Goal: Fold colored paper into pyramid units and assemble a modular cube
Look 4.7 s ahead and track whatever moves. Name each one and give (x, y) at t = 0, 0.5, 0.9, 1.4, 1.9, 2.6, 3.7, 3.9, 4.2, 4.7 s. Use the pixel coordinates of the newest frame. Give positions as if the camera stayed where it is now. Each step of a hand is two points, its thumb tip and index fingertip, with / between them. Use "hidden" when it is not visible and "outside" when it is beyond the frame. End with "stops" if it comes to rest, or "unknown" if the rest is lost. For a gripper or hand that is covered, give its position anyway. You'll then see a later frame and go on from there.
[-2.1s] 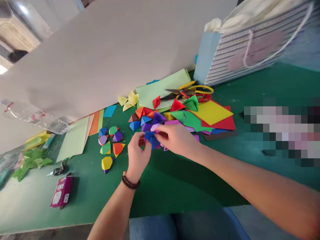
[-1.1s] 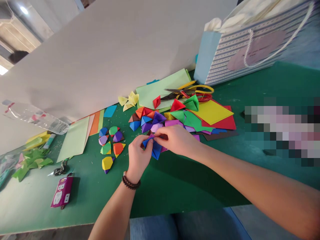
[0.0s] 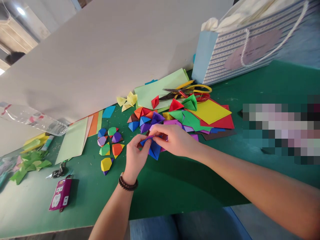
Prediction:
blue and magenta origami module: (153, 146) (152, 149) (156, 149) (159, 151) (158, 152) (154, 149) (153, 149) (152, 147) (153, 151) (154, 151)
left hand: (150, 140)/(151, 141) (149, 140)/(152, 141) (152, 142)/(157, 143) (155, 144)/(158, 143) (154, 141)/(157, 146) (153, 143)/(156, 142) (151, 143)/(152, 144) (149, 142)/(151, 142) (152, 143)/(152, 145) (152, 141)/(153, 144)
right hand: (155, 138)/(151, 140) (155, 139)/(153, 144) (153, 141)/(156, 143) (159, 141)/(165, 144) (159, 142)/(166, 145) (156, 140)/(159, 141) (154, 140)/(156, 142) (153, 140)/(154, 140) (154, 140)/(157, 145) (156, 141)/(159, 145)

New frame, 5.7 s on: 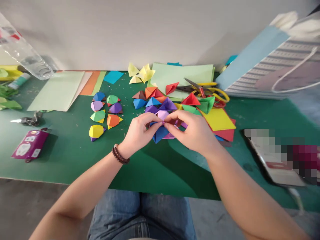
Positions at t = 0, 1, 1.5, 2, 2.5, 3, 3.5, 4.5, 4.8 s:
blue and magenta origami module: (159, 131) (163, 134) (163, 137) (165, 140) (165, 135) (161, 115) (161, 110) (163, 106) (164, 106)
left hand: (161, 122)/(162, 125) (165, 127)/(164, 127) (161, 129)/(162, 130) (163, 131)/(162, 134) (164, 128)/(163, 129) (156, 120)/(158, 123) (158, 120)/(156, 106) (156, 111)/(146, 118) (158, 111)/(149, 118)
right hand: (166, 124)/(164, 124) (168, 124)/(164, 124) (166, 127)/(162, 127) (163, 129)/(165, 130) (165, 124)/(168, 128) (165, 120)/(164, 127) (168, 112)/(169, 122) (176, 105)/(172, 120) (177, 108)/(172, 113)

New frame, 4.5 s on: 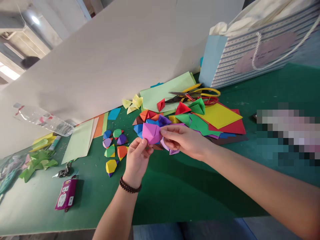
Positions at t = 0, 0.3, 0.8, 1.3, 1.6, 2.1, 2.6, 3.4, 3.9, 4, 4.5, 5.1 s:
blue and magenta origami module: (151, 133) (152, 133) (151, 138) (150, 135) (151, 134) (152, 131) (152, 135) (151, 132) (153, 134) (154, 130) (148, 138) (160, 142)
left hand: (146, 139)/(144, 145) (147, 139)/(145, 145) (147, 147)/(147, 149) (145, 142)/(147, 145) (146, 141)/(147, 144) (147, 139)/(145, 142) (149, 142)/(146, 146) (147, 141)/(145, 140) (153, 142)/(147, 131) (153, 142)/(147, 129) (151, 140)/(152, 136) (158, 145)/(155, 139)
right hand: (159, 130)/(165, 141) (159, 133)/(162, 136) (162, 139)/(165, 144) (161, 135)/(164, 140) (161, 134)/(162, 138) (160, 129)/(163, 137) (160, 133)/(162, 139) (159, 135)/(159, 136) (162, 136)/(160, 136) (164, 137)/(160, 139) (160, 151)/(152, 150) (164, 141)/(163, 140)

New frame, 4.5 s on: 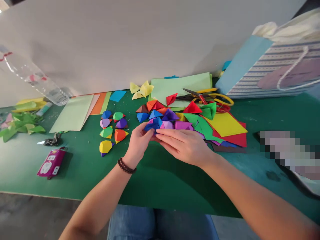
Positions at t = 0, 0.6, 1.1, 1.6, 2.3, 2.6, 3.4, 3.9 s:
blue and magenta origami module: (154, 126) (164, 133) (166, 140) (165, 142) (167, 148) (166, 146) (164, 143) (163, 142)
left hand: (156, 129)/(157, 125) (160, 136)/(158, 129) (161, 140)/(162, 139) (162, 137)/(164, 136) (165, 140)/(167, 140) (165, 135)/(165, 139) (161, 136)/(165, 137) (159, 136)/(164, 137)
right hand: (163, 141)/(156, 138) (169, 133)/(167, 131) (165, 134)/(163, 133) (166, 134)/(165, 134) (170, 139)/(168, 145) (171, 137)/(167, 143) (166, 136)/(167, 137) (167, 135)/(169, 140)

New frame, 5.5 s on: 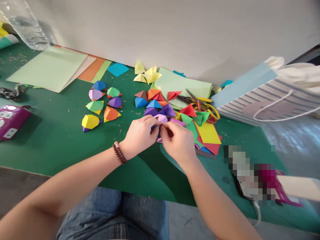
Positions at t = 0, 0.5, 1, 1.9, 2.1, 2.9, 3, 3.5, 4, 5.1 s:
blue and magenta origami module: (156, 130) hidden hidden (163, 120) (162, 121) (162, 132) (162, 132) (162, 134) (161, 136) (134, 152)
left hand: (156, 126)/(161, 126) (157, 129)/(159, 130) (156, 130)/(159, 133) (158, 116)/(157, 122) (157, 119)/(152, 128) (158, 127)/(153, 136) (157, 127)/(152, 136) (158, 130)/(159, 137) (158, 130)/(156, 138) (140, 146)/(138, 144)
right hand: (162, 127)/(160, 131) (164, 128)/(159, 130) (163, 129)/(158, 131) (171, 120)/(167, 119) (169, 121)/(165, 119) (165, 124)/(163, 125) (164, 125)/(162, 125) (163, 126)/(161, 126) (161, 128)/(159, 128) (140, 148)/(142, 151)

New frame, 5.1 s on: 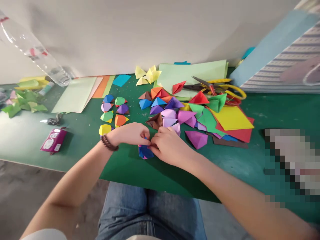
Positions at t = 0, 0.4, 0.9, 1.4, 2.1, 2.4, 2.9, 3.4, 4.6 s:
blue and magenta origami module: (146, 151) (144, 147) (146, 149) (148, 150) (149, 150) (149, 150) (151, 149) (152, 149) (153, 151)
left hand: (148, 144)/(147, 143) (143, 167)/(144, 148) (143, 155)/(145, 154) (148, 154)/(155, 141) (150, 154)/(155, 142) (150, 154)/(156, 144) (149, 154)/(153, 151) (147, 154)/(153, 152) (150, 155)/(156, 153)
right hand: (150, 146)/(153, 148) (150, 142)/(151, 143) (152, 146)/(150, 148) (152, 146)/(154, 149) (155, 146)/(158, 151) (155, 146)/(158, 151) (157, 146)/(157, 151) (157, 148)/(162, 155) (157, 152)/(166, 158)

